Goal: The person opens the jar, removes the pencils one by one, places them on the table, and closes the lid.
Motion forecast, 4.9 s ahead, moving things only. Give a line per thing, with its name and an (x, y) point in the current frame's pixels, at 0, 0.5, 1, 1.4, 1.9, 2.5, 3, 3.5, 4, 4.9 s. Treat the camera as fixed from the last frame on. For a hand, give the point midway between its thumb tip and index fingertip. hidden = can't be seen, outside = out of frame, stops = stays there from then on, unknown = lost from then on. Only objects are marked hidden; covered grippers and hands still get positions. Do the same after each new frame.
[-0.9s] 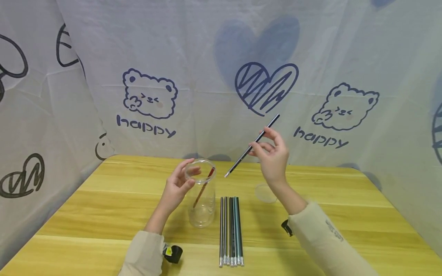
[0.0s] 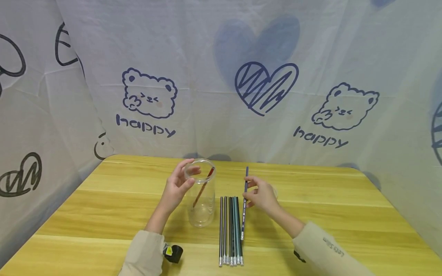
dark blue pencil: (245, 203) (245, 218) (244, 227) (243, 229) stops
right hand: (241, 184) (240, 198) (238, 207) (238, 210) (239, 210) (235, 192) (226, 172) (212, 164) (208, 166) (207, 173)

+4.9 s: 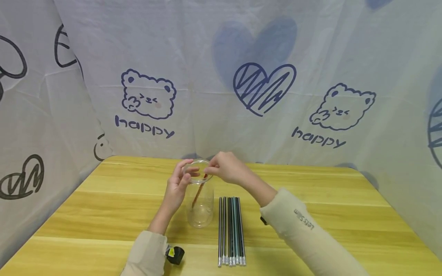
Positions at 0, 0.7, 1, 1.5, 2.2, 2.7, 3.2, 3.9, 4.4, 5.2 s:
red pencil: (201, 188) (209, 178) (208, 170) (215, 161) (220, 153) (228, 149) (238, 148) (244, 161) (244, 186) (248, 220)
right hand: (206, 173) (212, 149) (218, 141) (233, 135) (234, 136) (243, 132) (252, 129) (250, 144) (247, 166) (245, 198)

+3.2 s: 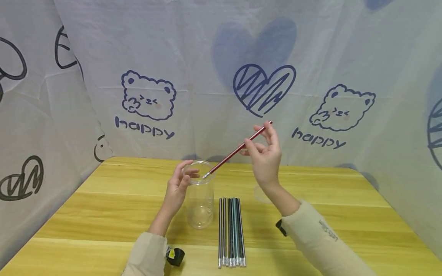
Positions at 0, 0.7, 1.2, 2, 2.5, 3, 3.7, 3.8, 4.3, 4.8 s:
red pencil: (238, 150) (244, 162) (244, 186) (248, 221) (246, 227) (245, 231) stops
left hand: (191, 166) (191, 166) (192, 167) (192, 166) (191, 166) (191, 167) (199, 177) (199, 176) (204, 184) (204, 185)
right hand: (252, 130) (250, 145) (247, 167) (245, 199) (241, 206) (238, 212) (239, 209) (240, 209) (248, 201) (256, 196)

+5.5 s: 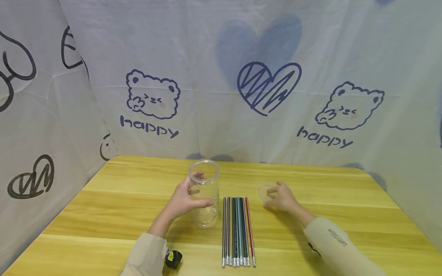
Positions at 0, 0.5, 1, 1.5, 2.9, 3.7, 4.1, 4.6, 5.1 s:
clear plastic jar: (205, 195) (208, 195) (209, 194) (212, 192) (218, 193) stops
clear round jar lid: (269, 193) (266, 194) (266, 197) (267, 194) (257, 169) (239, 172) (238, 175) stops
left hand: (208, 185) (209, 193) (212, 193) (212, 189) (218, 189) (221, 189) stops
right hand: (262, 196) (263, 199) (264, 201) (263, 190) (252, 165) (231, 167) (228, 168) (227, 171) (227, 165)

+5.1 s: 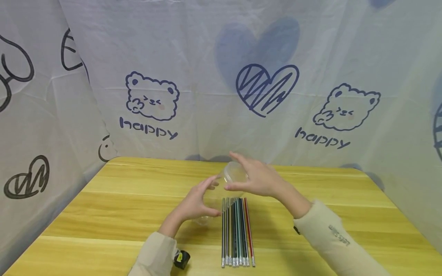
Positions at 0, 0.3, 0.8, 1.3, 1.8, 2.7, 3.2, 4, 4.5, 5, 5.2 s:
right hand: (225, 166) (227, 163) (227, 173) (227, 168) (229, 177) (226, 176) (223, 172) (224, 180) (221, 177) (223, 171) (228, 168)

